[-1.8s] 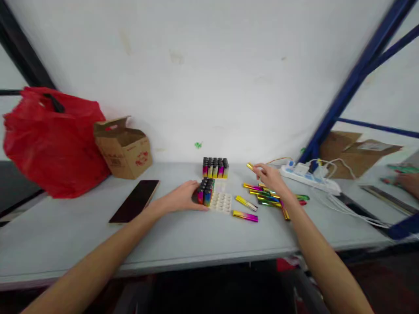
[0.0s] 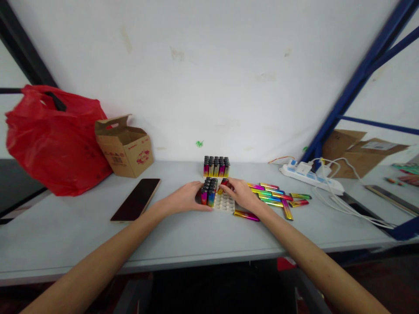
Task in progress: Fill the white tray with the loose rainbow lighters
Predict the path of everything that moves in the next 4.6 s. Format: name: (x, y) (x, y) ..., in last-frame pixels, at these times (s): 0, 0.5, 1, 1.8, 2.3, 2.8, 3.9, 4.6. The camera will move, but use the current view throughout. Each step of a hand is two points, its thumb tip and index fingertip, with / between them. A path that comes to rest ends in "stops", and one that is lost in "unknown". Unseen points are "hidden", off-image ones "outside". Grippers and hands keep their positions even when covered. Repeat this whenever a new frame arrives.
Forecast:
magenta-gold rainbow lighter: (247, 216) (247, 216) (251, 188) (238, 181) (234, 179) (223, 189) stops
silver-gold rainbow lighter: (248, 203) (248, 203) (248, 203) hidden hidden hidden (252, 184) (237, 180)
right hand: (219, 186)/(223, 190) (245, 208)/(245, 203) (253, 189)/(251, 186) (228, 177)/(238, 188) (230, 177)/(232, 185) (223, 189)/(226, 193) (255, 176)/(251, 177) (231, 178)/(239, 190)

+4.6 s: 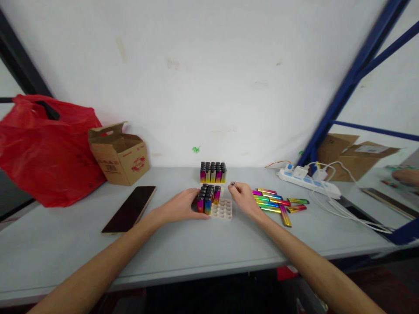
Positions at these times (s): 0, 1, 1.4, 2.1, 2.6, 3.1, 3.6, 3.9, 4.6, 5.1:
silver-gold rainbow lighter: (234, 187) (218, 199) (216, 200) (216, 200) (216, 200) (216, 200) (216, 200) (216, 200) hidden hidden
purple-gold rainbow lighter: hidden hidden (251, 190) (247, 183) (238, 184) (237, 188) (239, 189) (232, 190) (217, 201) (216, 203)
right hand: (228, 184)/(236, 196) (215, 201)/(220, 203) (243, 184)/(244, 187) (241, 181)/(244, 183) (230, 181)/(235, 192) (228, 186)/(233, 195) (230, 186)/(238, 197) (226, 190)/(229, 198) (215, 206)/(224, 210) (270, 191)/(268, 189)

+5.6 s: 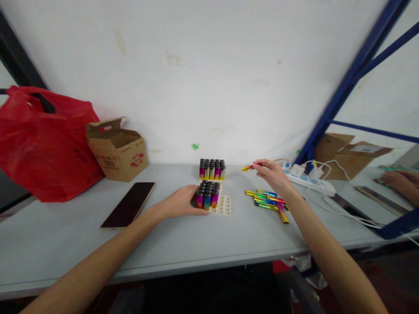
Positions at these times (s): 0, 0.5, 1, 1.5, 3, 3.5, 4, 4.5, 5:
red-gold rainbow lighter: (251, 167) (236, 178) (234, 186) (230, 187) (217, 202) stops
green-gold rainbow lighter: hidden hidden hidden hidden hidden (253, 192) (227, 186) (227, 185) (237, 168)
blue-gold rainbow lighter: hidden hidden hidden hidden hidden (260, 187) (238, 182) stops
green-gold rainbow lighter: (295, 198) (295, 198) (295, 198) (295, 198) (295, 198) (290, 192) (264, 184) stops
magenta-gold rainbow lighter: (282, 213) (282, 213) (282, 213) (282, 213) hidden (272, 208) (252, 202) stops
green-gold rainbow lighter: (266, 206) (266, 206) (266, 206) (266, 206) hidden (259, 202) (240, 197) stops
blue-gold rainbow lighter: hidden hidden hidden hidden hidden (258, 197) (234, 191) stops
right hand: (254, 165)/(253, 165) (236, 171)/(234, 176) (230, 178)/(236, 191) (229, 178)/(223, 186) (245, 186)/(244, 191) (266, 202)/(265, 189) (244, 194)/(242, 182) (227, 186)/(225, 184) (239, 165)/(237, 165)

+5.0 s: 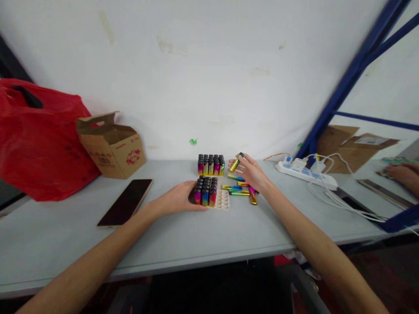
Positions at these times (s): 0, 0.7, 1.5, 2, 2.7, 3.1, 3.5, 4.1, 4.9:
green-gold rainbow lighter: (236, 162) (228, 176) (219, 183) (216, 184) (214, 182) (214, 182) (214, 182) (214, 182) hidden
blue-gold rainbow lighter: (237, 178) hidden hidden hidden (236, 177) (241, 162) (236, 172) (231, 176) (214, 184)
left hand: (207, 209)/(206, 187) (199, 210)/(201, 191) (199, 210)/(202, 190) (200, 209)/(200, 192) (199, 202)/(192, 187) (199, 202)/(194, 188) (199, 203)/(195, 189) stops
right hand: (238, 159)/(236, 160) (219, 174)/(227, 184) (214, 180)/(222, 187) (212, 190)/(216, 189) (235, 179)/(235, 179) (238, 161)/(237, 162) (235, 161)/(230, 167) (222, 174)/(228, 182) (210, 185)/(218, 189)

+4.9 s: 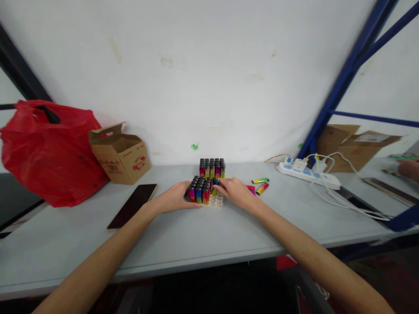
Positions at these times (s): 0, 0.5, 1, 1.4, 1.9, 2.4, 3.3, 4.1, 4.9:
red-gold rainbow lighter: (263, 188) (263, 188) (263, 188) (263, 188) (254, 177) (236, 173) (229, 180) (216, 190) (214, 190)
right hand: (211, 188)/(219, 192) (252, 170)/(249, 170) (263, 183)/(258, 175) (265, 190)/(264, 184) (257, 180)/(257, 177) (236, 165)/(232, 167) (220, 178)/(227, 186) (214, 189)/(220, 193) (213, 195)/(219, 196)

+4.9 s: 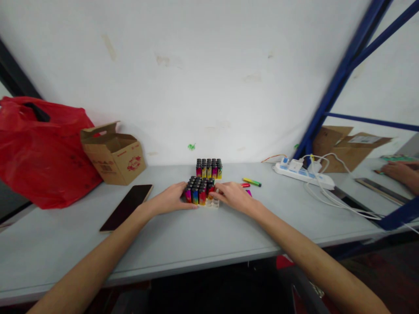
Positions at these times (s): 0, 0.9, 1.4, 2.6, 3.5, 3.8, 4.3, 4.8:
green-gold rainbow lighter: (252, 182) (249, 164) (229, 170) (223, 184) (211, 195) stops
red-gold rainbow lighter: (245, 185) (245, 185) (245, 185) (245, 185) (245, 185) (245, 185) (241, 185) (244, 171)
right hand: (210, 196)/(216, 197) (248, 167)/(250, 166) (231, 171)/(230, 169) (223, 174)/(218, 185) (211, 193)/(216, 195) (209, 198)/(219, 199) (245, 188)/(245, 186) (244, 162)/(242, 165)

